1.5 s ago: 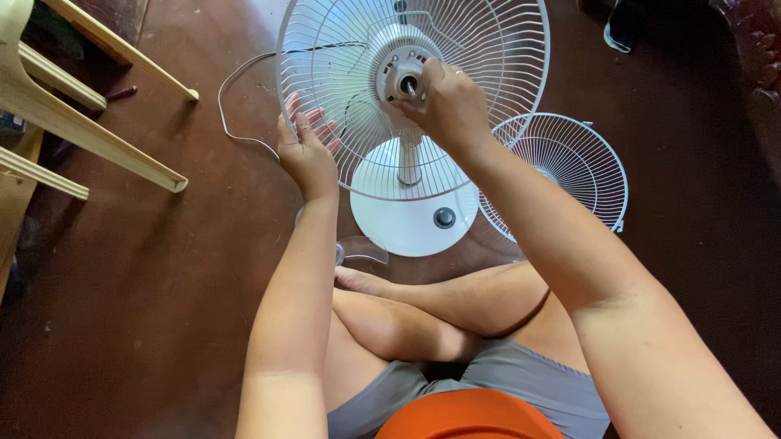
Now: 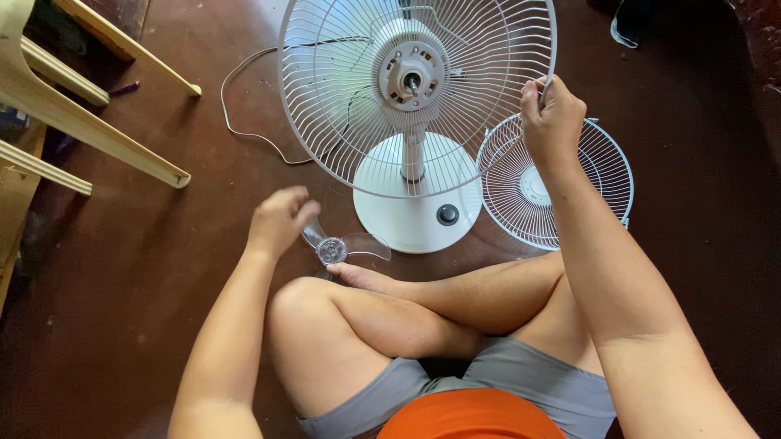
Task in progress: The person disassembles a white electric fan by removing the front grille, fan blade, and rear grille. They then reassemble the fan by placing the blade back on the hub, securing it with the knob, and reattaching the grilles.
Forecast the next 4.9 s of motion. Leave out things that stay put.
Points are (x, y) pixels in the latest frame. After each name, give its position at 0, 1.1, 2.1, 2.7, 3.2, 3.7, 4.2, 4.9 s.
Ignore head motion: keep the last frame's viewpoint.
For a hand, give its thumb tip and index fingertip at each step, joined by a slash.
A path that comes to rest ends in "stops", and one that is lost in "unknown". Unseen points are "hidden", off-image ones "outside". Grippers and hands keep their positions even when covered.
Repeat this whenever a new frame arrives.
clear plastic fan blade: (331, 251) (334, 247) (320, 258) (297, 230) (218, 192) (244, 184) (404, 157) (446, 168)
left hand: (316, 207)/(305, 192) (308, 268)/(342, 246) (311, 262)/(333, 249) (291, 247)/(297, 219) (234, 210)/(202, 179) (267, 206)/(209, 167) (406, 186)/(383, 134) (423, 190)/(418, 153)
right hand: (529, 83)/(526, 96) (530, 86)/(530, 99) (530, 86)/(530, 100) (525, 92)/(528, 104) (519, 101)/(538, 94) (441, 205)/(450, 159) (479, 199)/(469, 180) (476, 196)/(482, 137)

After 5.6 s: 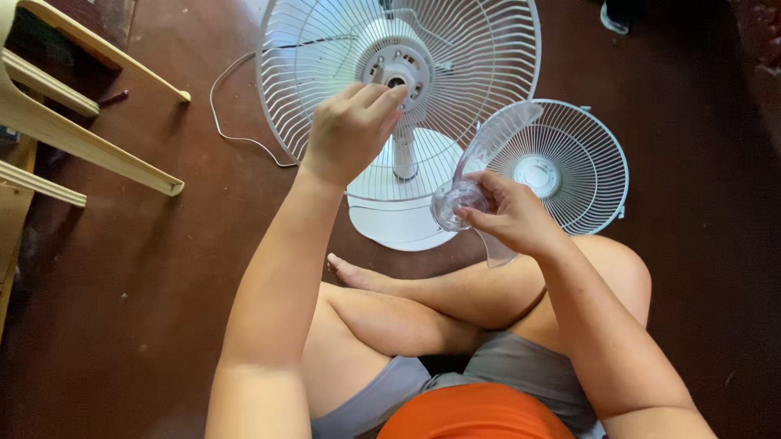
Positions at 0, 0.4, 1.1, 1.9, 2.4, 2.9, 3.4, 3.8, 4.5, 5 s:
clear plastic fan blade: (460, 205) (464, 205) (446, 151) (406, 107) (403, 102) (402, 98) stops
left hand: (398, 113)/(402, 91) (401, 105)/(400, 95) (270, 94)/(312, 92) (395, 123)/(390, 105) (390, 118)/(384, 101) (393, 115)/(384, 97) (388, 111)/(385, 97) (386, 111)/(383, 97) (385, 110)/(381, 96) (300, 164)/(306, 166)
right hand: (461, 213)/(461, 185) (463, 213)/(463, 186) (450, 162)/(449, 127) (425, 115)/(429, 64) (427, 111)/(425, 83) (548, 45)/(559, 36) (526, 66)/(515, 40) stops

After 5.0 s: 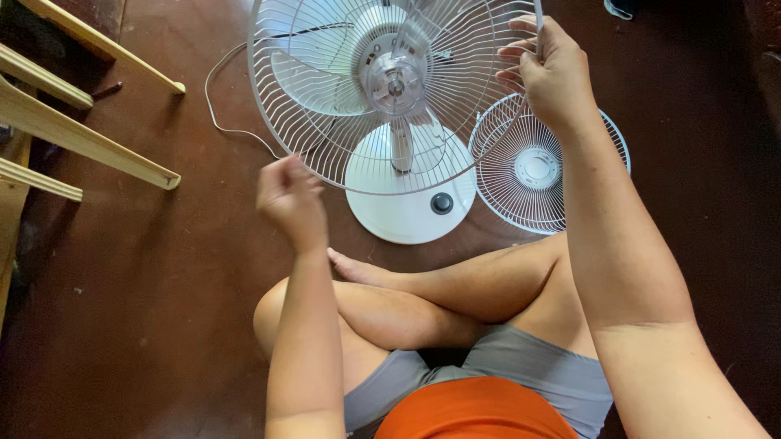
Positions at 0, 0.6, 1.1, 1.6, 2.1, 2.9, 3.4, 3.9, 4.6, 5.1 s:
black round blade knob: (442, 202) (442, 202) (442, 202) (437, 205) (434, 209) (409, 222) (413, 122) (389, 92) (391, 90) (396, 92)
left hand: (295, 157)/(301, 160) (333, 171)/(313, 146) (334, 170)/(313, 145) (333, 172)/(312, 147) (332, 173)/(311, 148) (299, 96)/(294, 99) (304, 91)/(300, 99) (305, 90)/(300, 100) (306, 89)/(303, 97) (310, 87)/(308, 99)
right hand: (523, 53)/(511, 27) (526, 52)/(522, 28) (460, 180)/(461, 168) (444, 206)/(441, 199) (442, 210)/(438, 205) (415, 236)/(416, 215) (419, 139)/(419, 105) (400, 112)/(394, 81) (404, 110)/(383, 87) (409, 116)/(389, 102)

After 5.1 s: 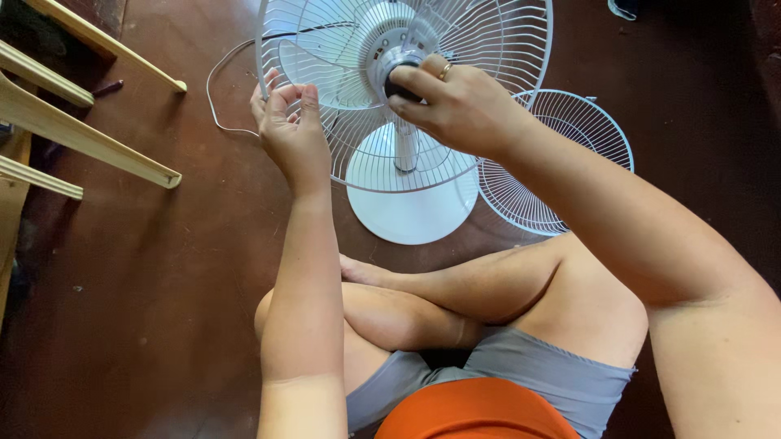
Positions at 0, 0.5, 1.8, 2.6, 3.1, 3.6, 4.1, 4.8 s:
right hand: (413, 112)/(393, 97) (401, 106)/(400, 75) (409, 106)/(389, 88) (416, 106)/(398, 71) (416, 99)/(405, 74) (404, 109)/(420, 71) (410, 103)/(395, 92) (416, 99)/(398, 87)

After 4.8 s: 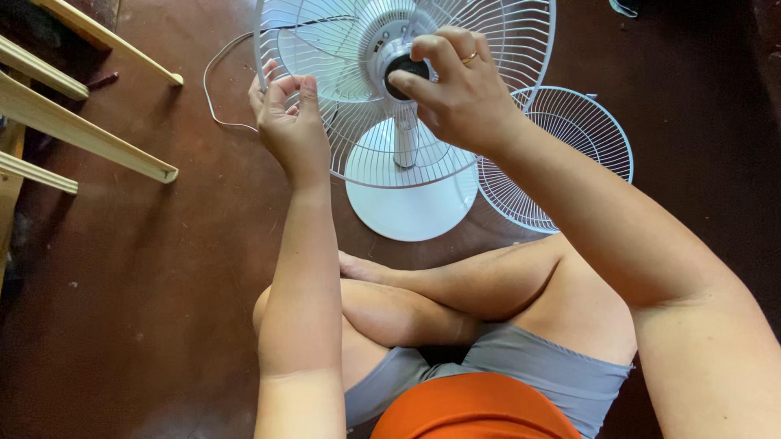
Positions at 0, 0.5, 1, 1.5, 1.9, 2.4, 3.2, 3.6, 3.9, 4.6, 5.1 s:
left hand: (312, 75)/(311, 87) (312, 74)/(311, 88) (313, 74)/(312, 86) (312, 74)/(311, 86) (312, 74)/(309, 86) (312, 76)/(311, 89) (312, 76)/(310, 86) (309, 75)/(307, 84) (306, 76)/(304, 87) (293, 106)/(284, 110) (398, 221)/(394, 215)
right hand: (419, 95)/(402, 82) (408, 102)/(424, 68) (420, 93)/(398, 85) (410, 98)/(415, 69) (420, 101)/(402, 75) (418, 99)/(411, 72) (417, 97)/(414, 66) (459, 92)/(477, 52) (624, 124)/(632, 120) (600, 203)/(595, 219) (611, 203)/(606, 210)

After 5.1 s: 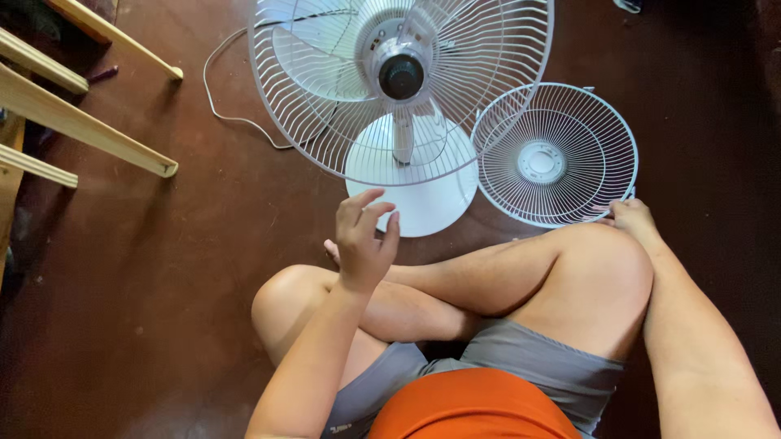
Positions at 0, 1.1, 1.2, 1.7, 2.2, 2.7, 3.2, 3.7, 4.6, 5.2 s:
white front fan grille with center cap: (554, 156) (589, 137) (584, 145) (607, 125) (556, 119) (519, 119) (535, 92) (419, 113) (416, 103) (419, 87)
left hand: (394, 216)/(390, 210) (576, 195)/(578, 190) (568, 186)/(568, 183) (491, 153)/(499, 158) (368, 111)/(382, 122) (318, 111)/(344, 104) (342, 178)/(354, 156) (231, 92)/(258, 126) (207, 49)/(223, 105) (231, 108)/(247, 146)
right hand: (607, 199)/(603, 206) (656, 136)/(657, 139) (660, 127)/(659, 135) (776, 132)/(760, 125) (723, 117)/(690, 120) (657, 127)/(644, 143) (600, 175)/(577, 194) (608, 194)/(587, 173) (600, 63)/(578, 74) (608, 43)/(587, 56)

